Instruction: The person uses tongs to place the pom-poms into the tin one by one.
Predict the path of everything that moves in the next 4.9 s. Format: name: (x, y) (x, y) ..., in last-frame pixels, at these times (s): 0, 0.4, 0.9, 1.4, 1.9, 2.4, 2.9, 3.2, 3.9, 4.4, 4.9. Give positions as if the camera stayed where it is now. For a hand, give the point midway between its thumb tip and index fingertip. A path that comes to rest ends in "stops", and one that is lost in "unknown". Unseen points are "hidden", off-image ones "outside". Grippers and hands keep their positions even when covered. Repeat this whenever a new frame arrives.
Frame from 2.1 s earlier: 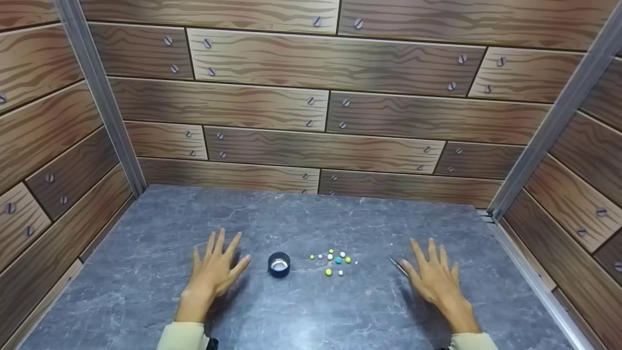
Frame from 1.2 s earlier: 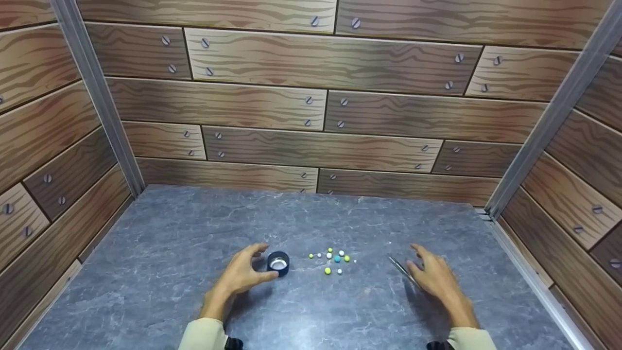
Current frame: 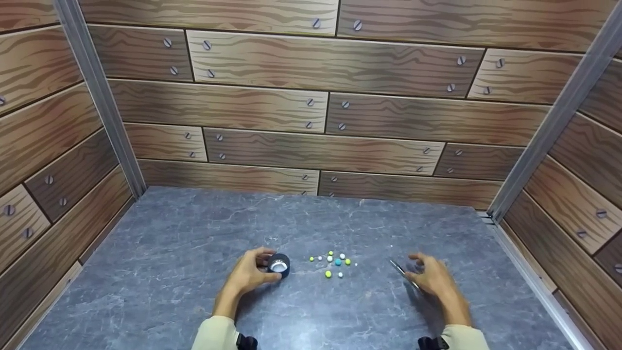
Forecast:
metal tweezers: (402, 271) (400, 270) (398, 268) (395, 271) (389, 266) (385, 265) (381, 264) (378, 267) (366, 268) (359, 271) (355, 271)
right hand: (413, 267) (410, 273) (406, 275) (406, 276) (399, 272) (388, 269) (382, 267) (378, 270) (368, 272) (361, 274) (359, 274)

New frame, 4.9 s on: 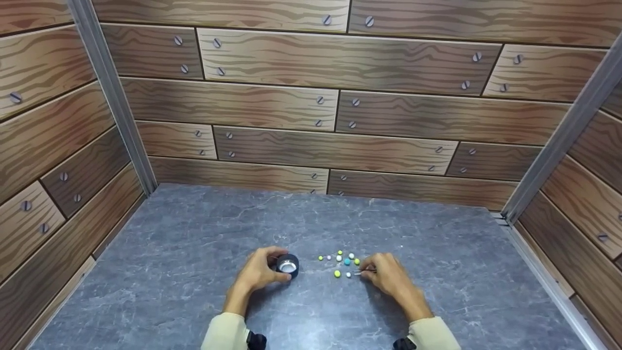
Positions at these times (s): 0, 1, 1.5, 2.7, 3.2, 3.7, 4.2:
metal tweezers: (364, 271) (356, 267) (349, 266) (325, 260) (313, 258) (307, 259) (313, 257)
small white pom-pom: (349, 275) (340, 269) (334, 268) (309, 262) (298, 261) (292, 263) hidden
right hand: (369, 274) (362, 270) (356, 269) (331, 262) (321, 260) (314, 262) (321, 260)

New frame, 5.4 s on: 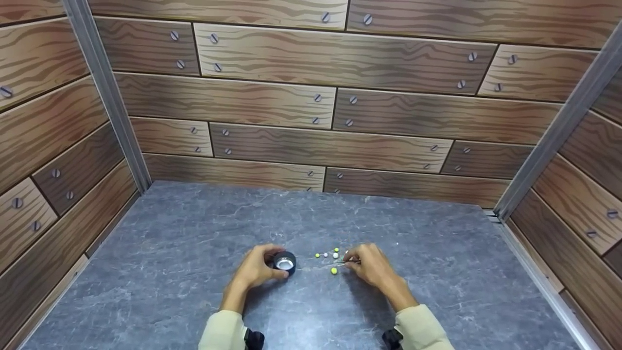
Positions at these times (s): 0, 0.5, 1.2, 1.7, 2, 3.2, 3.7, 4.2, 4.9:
metal tweezers: (348, 262) (350, 265) (349, 266) (349, 266) (348, 265) (320, 256) (313, 257) stops
large yellow-green pom-pom: (334, 270) (334, 270) (334, 270) (334, 270) (332, 271) (304, 260) (297, 260) (294, 260) hidden
right hand: (353, 265) (355, 268) (353, 268) (353, 268) (353, 268) (327, 258) (320, 258) stops

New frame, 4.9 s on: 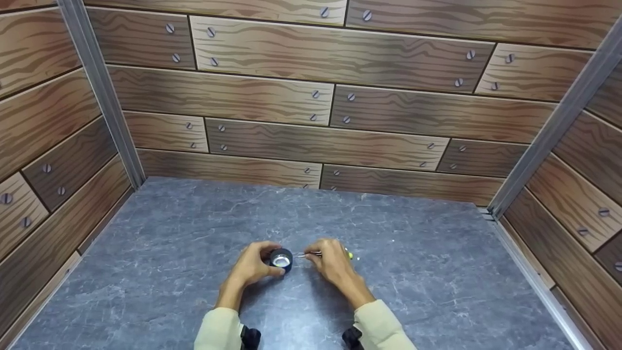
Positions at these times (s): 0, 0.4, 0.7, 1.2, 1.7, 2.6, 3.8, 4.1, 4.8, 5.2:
metal tweezers: (308, 254) (323, 249) (335, 242) (344, 245) (345, 248) (345, 251) (349, 251) (349, 252) (349, 254) (343, 248)
right hand: (315, 257) (327, 250) (339, 246) (348, 249) (350, 251) (351, 255) (355, 255) (355, 256) (355, 256) (349, 251)

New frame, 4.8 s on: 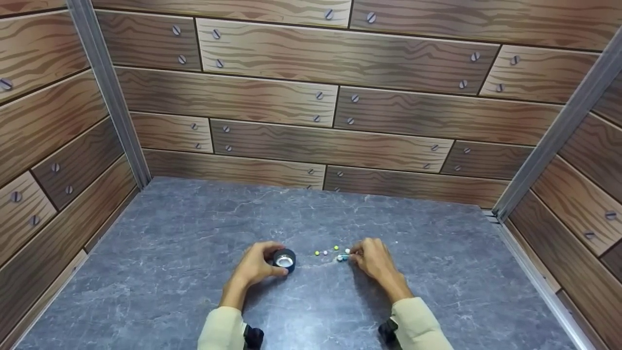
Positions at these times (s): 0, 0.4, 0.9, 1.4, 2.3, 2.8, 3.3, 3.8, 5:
metal tweezers: (352, 255) (347, 249) (327, 249) (309, 252) (306, 253) (327, 249) (352, 250) (363, 252) (364, 256)
large white pom-pom: (339, 259) (333, 251) (314, 252) (294, 255) (288, 261) hidden hidden hidden hidden
right hand: (358, 257) (352, 252) (334, 252) (316, 255) (314, 256) (335, 253) (355, 253) (366, 255) (368, 259)

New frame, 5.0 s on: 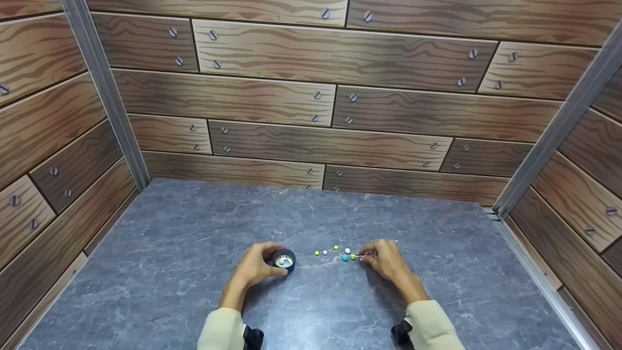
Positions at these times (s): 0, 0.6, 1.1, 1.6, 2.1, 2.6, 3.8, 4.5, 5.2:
metal tweezers: (363, 256) (357, 252) (346, 252) (332, 253) (320, 254) (312, 254) (334, 252) (360, 252) (372, 254)
teal pom-pom: (345, 258) (339, 254) (327, 254) (314, 255) (300, 257) (293, 257) (289, 261) stops
right hand: (368, 258) (363, 255) (353, 254) (340, 256) (327, 257) (318, 256) (337, 253) (362, 253) (377, 257)

